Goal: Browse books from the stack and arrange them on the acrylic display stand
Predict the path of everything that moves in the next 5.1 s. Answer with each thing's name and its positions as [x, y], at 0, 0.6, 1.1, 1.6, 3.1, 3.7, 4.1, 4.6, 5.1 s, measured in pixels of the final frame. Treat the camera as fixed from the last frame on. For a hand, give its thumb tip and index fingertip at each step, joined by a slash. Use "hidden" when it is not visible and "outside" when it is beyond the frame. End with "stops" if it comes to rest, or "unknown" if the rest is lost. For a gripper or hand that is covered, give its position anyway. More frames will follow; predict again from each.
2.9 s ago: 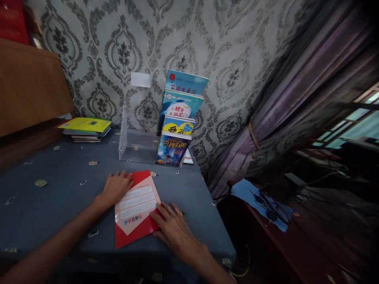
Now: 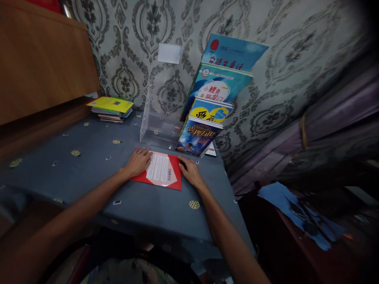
red picture puzzle book: [158, 169] [154, 167] [153, 167] [151, 167] [156, 174] stops
left hand: [149, 158]/[153, 155] [173, 179]/[177, 177] [169, 185]/[176, 181] [167, 162]/[166, 167] unknown
right hand: [180, 164]/[176, 157] [179, 165]/[175, 157] [179, 165]/[175, 158] [183, 158]/[175, 163] [173, 165]/[172, 168] [176, 166]/[175, 163] [156, 160]/[149, 154] [155, 158]/[152, 153] [177, 160]/[173, 154]

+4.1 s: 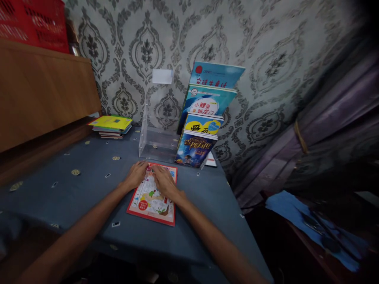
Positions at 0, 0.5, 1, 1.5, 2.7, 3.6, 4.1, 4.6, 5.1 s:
red picture puzzle book: [155, 192] [154, 191] [154, 191] [145, 191] [141, 184] [139, 188] [136, 183] [137, 180] [137, 180]
left hand: [145, 169]/[150, 168] [145, 169]/[150, 167] [145, 169]/[149, 168] [167, 174]/[162, 173] [170, 184]/[166, 184] [146, 184]/[147, 178] [143, 179]/[143, 174] [135, 205]/[142, 189] [134, 205]/[140, 197]
right hand: [155, 175]/[148, 170] [154, 173]/[151, 168] [176, 173]/[172, 168] [179, 171]/[175, 164] [181, 169]/[175, 165] [166, 177]/[163, 174] [159, 171]/[156, 166] [157, 172]/[156, 165] [155, 178]/[154, 170]

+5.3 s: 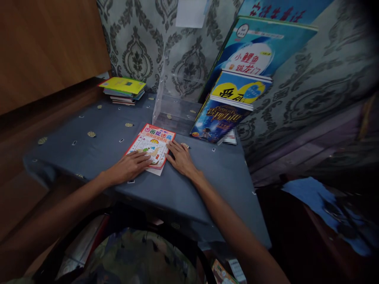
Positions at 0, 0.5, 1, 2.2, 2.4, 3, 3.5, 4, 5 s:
red picture puzzle book: [151, 148] [150, 148] [150, 149] [152, 150] [151, 150] [149, 149] [151, 141] [162, 133] [159, 135]
left hand: [147, 168]/[153, 163] [147, 171]/[153, 163] [154, 158]/[160, 154] [143, 139]/[146, 134] [143, 139]/[146, 134] [143, 136]/[142, 133] [139, 128]/[138, 123] [142, 113]/[150, 122] [139, 119]/[149, 122]
right hand: [165, 154]/[164, 145] [156, 168]/[161, 151] [155, 176]/[161, 151] [155, 176]/[162, 151] [155, 177]/[161, 151] [157, 178]/[162, 151] [164, 162]/[165, 141] [177, 152]/[178, 152] [175, 153]/[180, 151]

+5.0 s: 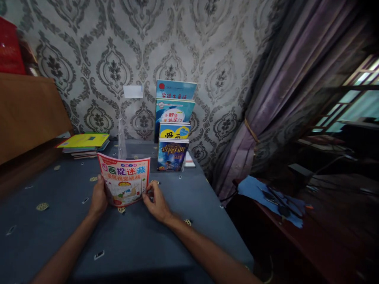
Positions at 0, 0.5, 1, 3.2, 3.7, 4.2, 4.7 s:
red picture puzzle book: [125, 182] [123, 180] [124, 179] [136, 95] [134, 103] [139, 105] hidden
left hand: [101, 173]/[114, 171] [104, 177]/[109, 180] [101, 179]/[108, 178] [118, 89]/[125, 98] [122, 99]/[126, 111] [122, 101]/[127, 109] unknown
right hand: [143, 195]/[147, 192] [143, 193]/[147, 191] [142, 187]/[142, 186] [144, 80]/[150, 58] [144, 101]/[142, 77] [141, 180]/[135, 167] [142, 193]/[139, 182]

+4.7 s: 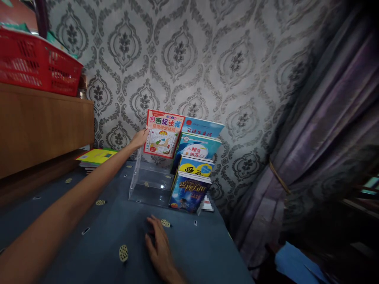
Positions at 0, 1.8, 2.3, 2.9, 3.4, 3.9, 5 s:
yellow book with red spine: [97, 156] [97, 156] [97, 156] [97, 156] [97, 156] [102, 156] [98, 176]

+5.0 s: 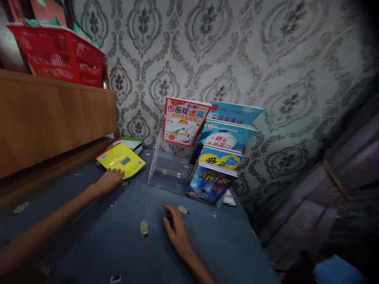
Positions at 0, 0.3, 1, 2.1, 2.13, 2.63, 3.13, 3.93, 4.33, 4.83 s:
yellow book with red spine: [121, 161] [114, 181] [130, 213] [130, 213] [130, 213] [130, 213] [130, 213] [122, 212] [130, 233] [161, 265]
left hand: [121, 178]/[123, 177] [109, 199]/[115, 199] [154, 161]/[157, 155] [174, 121]/[176, 117] [174, 121]/[176, 117] [170, 122]/[174, 117] [170, 122]/[171, 117] [116, 190]/[114, 181] [129, 200]/[129, 188] [162, 217]/[166, 206]
right hand: [165, 217]/[163, 207] [165, 218]/[163, 207] [165, 218]/[164, 207] [165, 218]/[164, 207] [165, 218]/[164, 207] [165, 219]/[164, 207] [165, 218]/[164, 207] [164, 218]/[160, 207] [165, 219]/[162, 208] [174, 214]/[168, 209]

